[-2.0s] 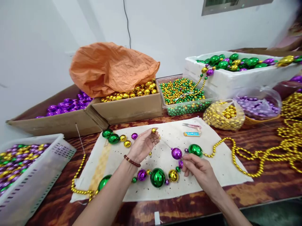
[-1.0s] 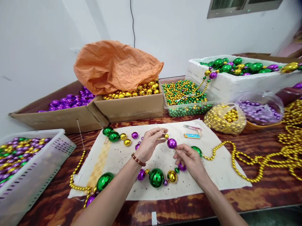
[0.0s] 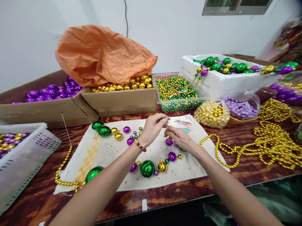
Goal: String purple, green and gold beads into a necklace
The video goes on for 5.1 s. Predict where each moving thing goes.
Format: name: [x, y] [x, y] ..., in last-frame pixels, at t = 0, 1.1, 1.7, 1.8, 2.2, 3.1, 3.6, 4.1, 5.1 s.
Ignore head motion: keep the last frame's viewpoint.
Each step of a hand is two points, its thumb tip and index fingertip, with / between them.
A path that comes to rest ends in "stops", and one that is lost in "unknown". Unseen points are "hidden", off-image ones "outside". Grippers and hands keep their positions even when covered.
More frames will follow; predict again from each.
long beading needle: [165, 124] [193, 52] outside outside outside [213, 27] [177, 119] [170, 128] [169, 130]
medium purple bead: [169, 141] [189, 122] [186, 127] [187, 129] [183, 133] [174, 131] [159, 135] [153, 133] [156, 134]
small gold bead: hidden [189, 115] [192, 124] [191, 125] [187, 132] [171, 130] [163, 129] [156, 128] [158, 128]
purple, green and gold necklace strand: [147, 168] [152, 171] [155, 172] [155, 173] [154, 172] [148, 169] stops
left hand: [170, 119]/[172, 121] [201, 127]/[200, 112] [198, 130]/[198, 116] [198, 132]/[198, 118] [196, 138]/[198, 130] [181, 127]/[180, 123] [163, 125]/[165, 127] [156, 124]/[157, 127] [159, 123]/[158, 128]
right hand: [168, 132]/[166, 136] [193, 87]/[190, 94] [300, 23]/[281, 40] [292, 21]/[271, 41] [249, 25]/[235, 44] [205, 62]/[202, 68] [184, 117]/[185, 119] [184, 130]/[183, 132] [183, 133]/[183, 136]

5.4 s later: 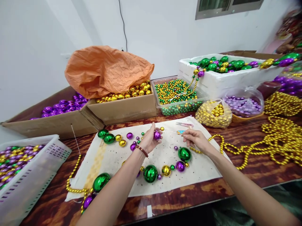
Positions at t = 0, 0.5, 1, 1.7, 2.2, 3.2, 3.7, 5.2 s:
long beading needle: [171, 131] [174, 131] [173, 131] [173, 133] [176, 131] [176, 131] [165, 125] [156, 126]
medium purple bead: [157, 135] [163, 130] [163, 131] [166, 133] [168, 127] [169, 128] [170, 127] [152, 151]
small gold bead: [162, 129] [184, 133] [185, 134] [182, 135] [182, 133] [179, 133] [175, 131] [162, 152]
left hand: [157, 124]/[160, 129] [159, 127]/[161, 128] [161, 127]/[161, 128] [166, 128]/[164, 131] [168, 128]/[168, 124] [174, 129]/[173, 125] [164, 122]/[167, 123] [150, 125]/[154, 123]
right hand: [183, 136]/[184, 138] [187, 135]/[188, 136] [189, 136]/[188, 137] [186, 136]/[186, 137] [186, 135]/[186, 137] [182, 135]/[183, 138] [176, 135]/[173, 130] [162, 124]/[163, 127]

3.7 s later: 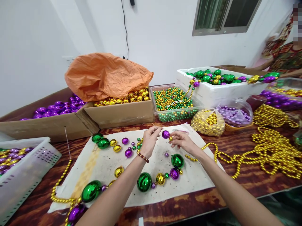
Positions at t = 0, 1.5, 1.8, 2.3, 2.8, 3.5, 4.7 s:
long beading needle: [161, 132] [153, 132] [160, 105] [172, 98] [184, 79] [198, 54] hidden
medium purple bead: [166, 134] [161, 150] [168, 134] [160, 140] [162, 146] [161, 138] [161, 138]
small gold bead: [171, 138] [164, 155] [153, 155] stops
purple, green and gold necklace strand: [144, 182] [144, 182] [141, 184] [140, 186] [141, 187] [145, 186] [147, 198]
left hand: [161, 128]/[163, 129] [147, 131]/[151, 129] [158, 146]/[159, 134] [164, 142]/[167, 138] [166, 149]/[168, 145] [169, 163]/[169, 160] [181, 161]/[178, 149]
right hand: [172, 142]/[170, 137] [159, 130]/[160, 133] [159, 121]/[160, 122] [169, 115]/[170, 116] [184, 107]/[184, 109] [201, 89]/[201, 91] outside

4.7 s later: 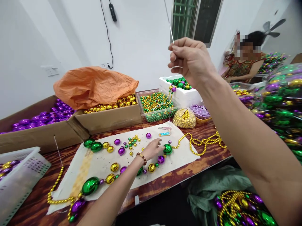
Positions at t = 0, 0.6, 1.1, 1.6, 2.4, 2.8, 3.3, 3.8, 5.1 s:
long beading needle: [168, 22] [151, 40] [140, 51] [121, 77] [121, 90] [139, 93] [141, 142] [141, 146] [142, 147]
purple, green and gold necklace strand: [140, 169] [137, 163] [137, 169] stops
medium gold bead: [110, 149] [110, 149] [110, 149] [110, 149] [113, 144] [118, 131] [130, 131] [130, 130] [137, 138]
left hand: [165, 148]/[163, 141] [173, 149]/[171, 144] [160, 151]/[160, 147] [109, 147]/[107, 149] [115, 144]/[114, 143] [118, 132]/[121, 128] [128, 131]/[132, 130] [127, 130]/[131, 127] [134, 137]/[138, 133]
right hand: [171, 51]/[172, 50] [163, 26]/[157, 26] [147, 67]/[144, 66] [131, 96]/[131, 96] [131, 105]/[131, 107] [145, 109]/[145, 109] [148, 150]/[145, 152] [150, 154]/[148, 157] [146, 152]/[144, 153]

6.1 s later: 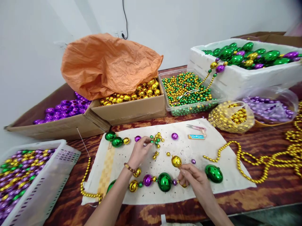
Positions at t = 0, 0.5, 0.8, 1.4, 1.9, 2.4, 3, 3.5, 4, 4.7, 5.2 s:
long beading needle: [172, 153] [167, 155] [168, 155] [173, 154] [184, 140] [184, 139] [174, 144] [173, 144] [174, 143] [181, 143] [183, 144]
medium purple bead: [175, 136] [175, 136] [175, 136] [175, 136] [175, 133] [175, 127] [164, 127] [166, 130] [171, 138] [179, 139] [180, 140]
medium gold bead: [176, 161] [175, 165] [176, 166] [177, 160] [190, 154] [191, 152] [184, 158] [181, 157] [179, 154] [187, 155] [189, 155]
small green bead: [152, 143] [155, 141] [155, 141] [170, 151] [186, 145] [186, 143] [177, 149] [175, 148] [174, 145] [183, 146] [185, 147]
left hand: [153, 144]/[154, 141] [153, 142]/[157, 139] [154, 141]/[158, 137] [168, 144]/[171, 142] [181, 134]/[177, 128] [178, 130]/[178, 124] [161, 123]/[165, 123] [164, 128]/[167, 124] [168, 135]/[171, 131] [153, 145]/[156, 145] [158, 146]/[160, 146]
right hand: [183, 169]/[180, 171] [184, 174]/[179, 175] [184, 174]/[180, 176] [183, 165]/[182, 168] [195, 160]/[193, 164] [195, 159]/[193, 164] [190, 166]/[188, 168] [187, 164]/[185, 167] [184, 162]/[182, 163] [192, 161]/[192, 164] [194, 161]/[193, 165]

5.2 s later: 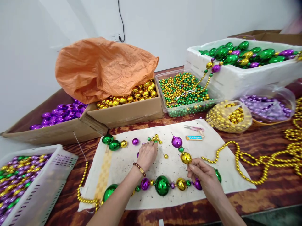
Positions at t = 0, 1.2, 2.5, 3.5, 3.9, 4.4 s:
long beading needle: [179, 146] [172, 152] [170, 141] [154, 99] [206, 20] [185, 16]
medium purple bead: [177, 142] [169, 148] [177, 155] [185, 144] [183, 152] [182, 154]
medium gold bead: [186, 158] [182, 162] [182, 165] [183, 164] [189, 156] [191, 155]
small green bead: [181, 149] [175, 155] hidden [186, 154] stops
small gold bead: hidden [158, 135] [174, 151] [178, 147] [179, 145] [178, 150]
left hand: [156, 149]/[158, 149] [156, 136]/[160, 132] [171, 133]/[173, 134] [186, 142]/[183, 138] [185, 150]/[184, 139] [184, 153]/[183, 153]
right hand: [190, 164]/[190, 168] [189, 167]/[188, 173] [178, 149]/[172, 148] [169, 122]/[172, 131] [206, 69]/[188, 83] [182, 69]/[175, 81]

